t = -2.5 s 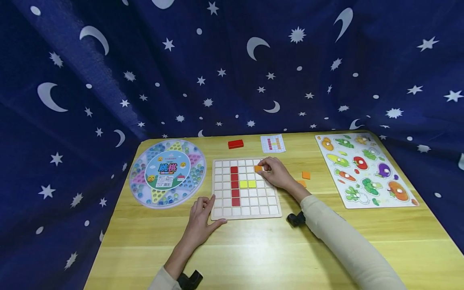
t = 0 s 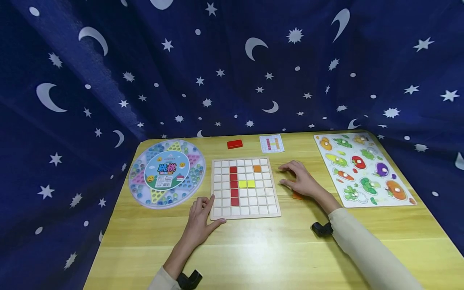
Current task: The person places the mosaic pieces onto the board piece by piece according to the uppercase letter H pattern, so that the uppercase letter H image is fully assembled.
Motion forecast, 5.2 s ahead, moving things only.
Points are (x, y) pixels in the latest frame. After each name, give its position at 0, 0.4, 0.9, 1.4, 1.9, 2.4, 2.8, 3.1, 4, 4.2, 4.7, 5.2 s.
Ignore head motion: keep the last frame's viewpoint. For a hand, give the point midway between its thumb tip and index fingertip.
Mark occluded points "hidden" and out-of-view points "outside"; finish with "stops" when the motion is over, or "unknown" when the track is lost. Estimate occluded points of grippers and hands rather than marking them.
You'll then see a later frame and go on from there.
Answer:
orange square mosaic tile: hidden (293, 183) (292, 182) (292, 183) (292, 183) (292, 183) (292, 183) (292, 183) (273, 175) (266, 174) (259, 174) (258, 175)
right hand: (285, 176) (294, 183) (297, 184) (297, 184) (297, 184) (297, 184) (297, 184) (297, 184) (278, 177) (270, 177) (263, 177) (261, 177)

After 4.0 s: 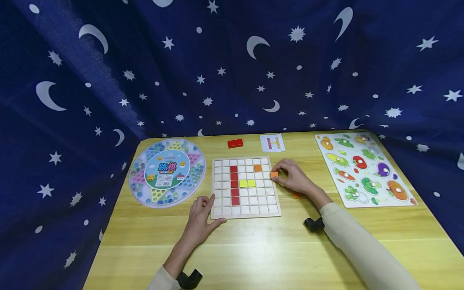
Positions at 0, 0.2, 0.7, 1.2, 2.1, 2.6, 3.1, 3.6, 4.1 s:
orange square mosaic tile: (274, 175) (267, 174) (260, 174) stops
right hand: (278, 177) (271, 176) (264, 176) (262, 177) (263, 177) (263, 176) (263, 177) (278, 183) (299, 192)

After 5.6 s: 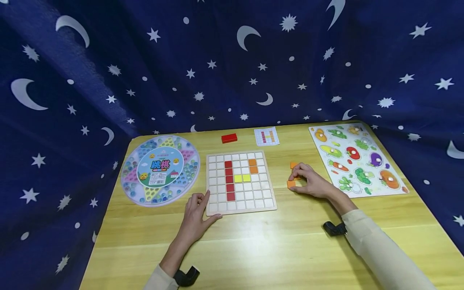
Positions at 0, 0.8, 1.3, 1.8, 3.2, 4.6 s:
orange square mosaic tile: (291, 184) (291, 184) (291, 183) (291, 182) (255, 177) (255, 177)
right hand: (297, 187) (296, 187) (297, 187) (296, 185) (259, 179) (259, 180)

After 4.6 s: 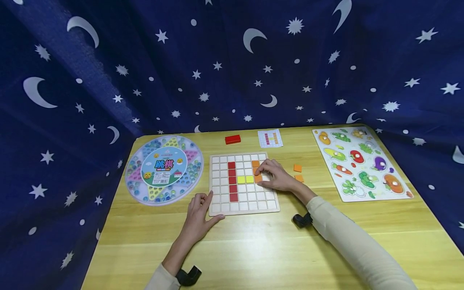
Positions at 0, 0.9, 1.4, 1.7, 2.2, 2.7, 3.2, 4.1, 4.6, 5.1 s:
right hand: (262, 181) (263, 181) (267, 181) (277, 180) (301, 181) stops

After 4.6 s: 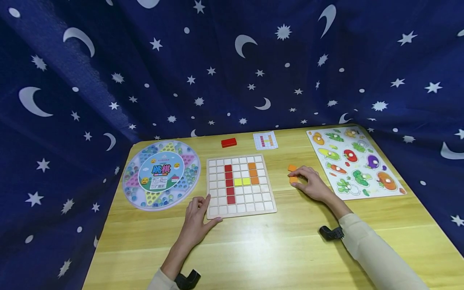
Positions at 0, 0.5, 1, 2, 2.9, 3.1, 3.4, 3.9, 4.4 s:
orange square mosaic tile: (294, 180) (294, 179) (293, 180) (294, 180) (266, 183) (258, 184) (256, 188) stops
right hand: (297, 182) (297, 181) (297, 182) (297, 182) (268, 185) (261, 188) (257, 192) stops

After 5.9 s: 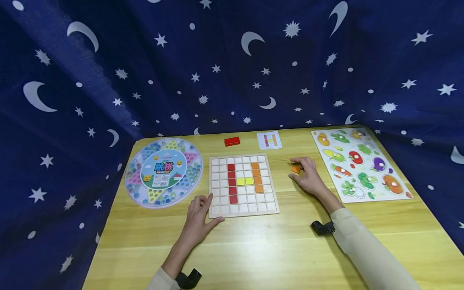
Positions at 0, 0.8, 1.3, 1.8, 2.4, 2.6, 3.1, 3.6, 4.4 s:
orange square mosaic tile: (296, 169) (293, 170) (293, 171) (293, 171) (293, 171) (292, 170) (285, 172) (260, 193) (260, 197)
right hand: (297, 168) (297, 170) (297, 171) (297, 171) (297, 171) (296, 171) (288, 173) (264, 196) (262, 201)

